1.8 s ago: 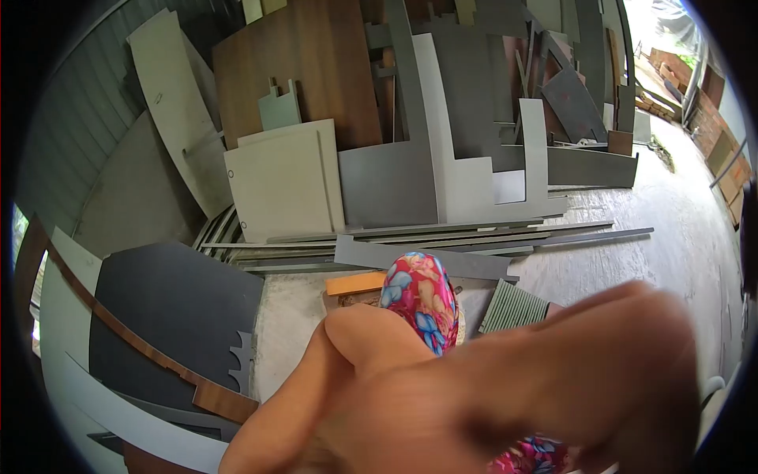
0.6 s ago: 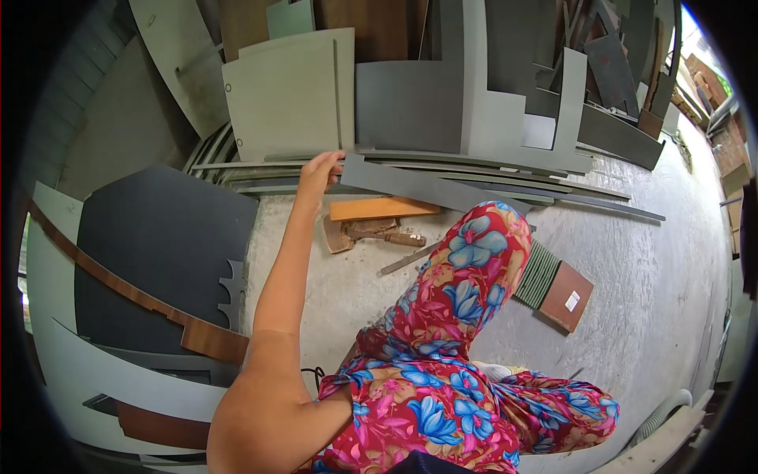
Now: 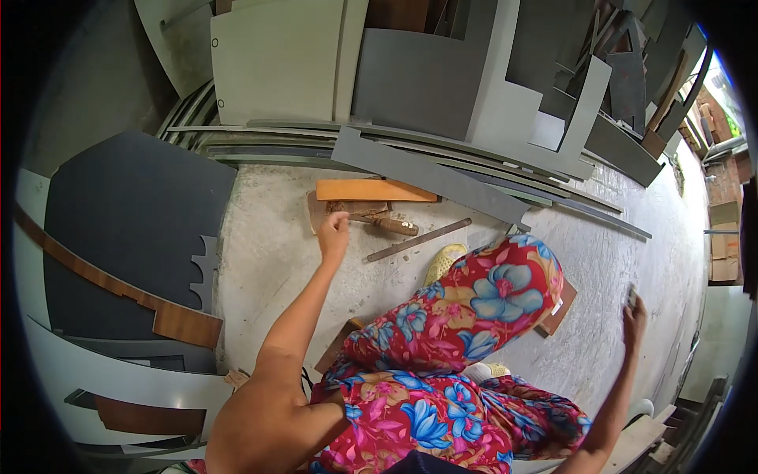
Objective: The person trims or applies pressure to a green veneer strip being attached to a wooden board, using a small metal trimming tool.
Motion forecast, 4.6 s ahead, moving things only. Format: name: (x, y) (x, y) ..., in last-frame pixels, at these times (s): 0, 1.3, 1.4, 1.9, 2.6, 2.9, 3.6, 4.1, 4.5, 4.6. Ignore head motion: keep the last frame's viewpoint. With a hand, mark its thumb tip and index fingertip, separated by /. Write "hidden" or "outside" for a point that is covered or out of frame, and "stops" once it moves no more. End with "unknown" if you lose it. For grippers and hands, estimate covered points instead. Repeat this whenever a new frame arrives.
metal blade with white cloth-wrapped handle: (632, 296) (459, 190) (503, 201) (669, 248) (338, 168) (283, 226) (291, 229) stops
left hand: (347, 219)/(348, 215) (458, 210)/(460, 211) (497, 208)/(496, 205) (646, 263)/(646, 258) (343, 176)/(340, 172) (289, 236)/(288, 237) (347, 223)/(336, 207) (388, 231)/(391, 215) (382, 220)/(385, 200) (379, 217)/(381, 192)
right hand: (625, 309)/(631, 294) (487, 270)/(495, 254) (507, 260)/(514, 244) (631, 302)/(651, 291) (529, 278)/(534, 266) (499, 285)/(503, 275) (490, 300)/(496, 292) (486, 308)/(491, 301) (479, 316)/(484, 310) (480, 316)/(483, 310)

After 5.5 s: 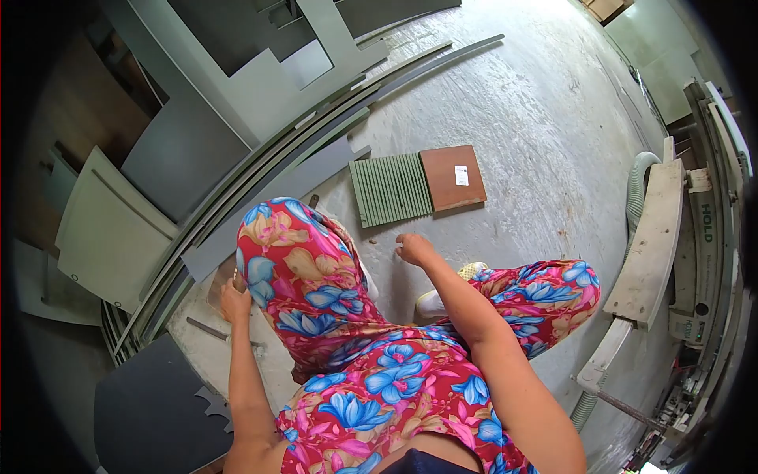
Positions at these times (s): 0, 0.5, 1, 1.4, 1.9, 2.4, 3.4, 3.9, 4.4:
long orange wooden block: (243, 279) (249, 293) (300, 250) (313, 234) (303, 229) (303, 228) (352, 193) (334, 191) (332, 191)
chisel with wooden handle: (239, 290) (236, 316) (263, 298) (272, 270) (276, 270) (276, 270) (427, 212) (448, 232) (468, 244)
left hand: (247, 289)/(231, 280) (252, 318)/(236, 302) (296, 287)/(279, 273) (314, 243)/(305, 231) (338, 234)/(330, 218) (352, 234)/(346, 214) (295, 273)/(277, 256) (291, 278)/(275, 262) (288, 285)/(274, 271)
right hand: (397, 251)/(399, 241) (395, 250)/(396, 240) (387, 249)/(387, 242) (386, 246)/(389, 241) (387, 241)/(391, 238) (384, 226)/(381, 228) (434, 175)/(436, 180) (442, 200)/(444, 207) (467, 214)/(467, 222)

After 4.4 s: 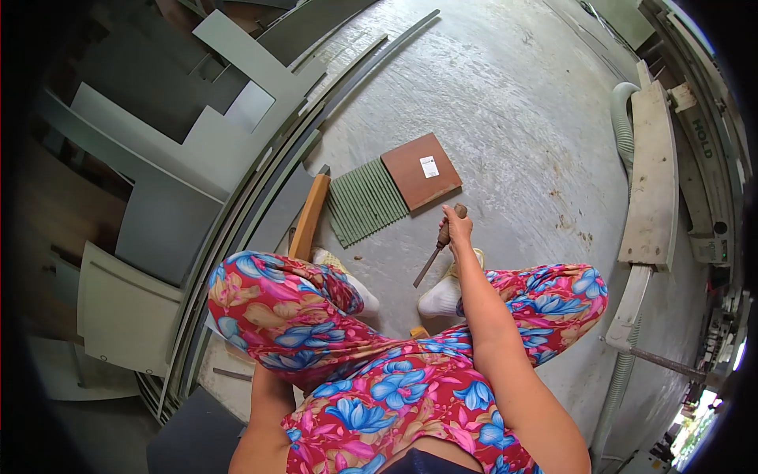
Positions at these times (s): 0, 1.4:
chisel with wooden handle: (442, 242) (422, 249)
left hand: (291, 319)/(275, 309) (329, 240)/(321, 234)
right hand: (443, 206)/(446, 213) (420, 215)/(427, 221)

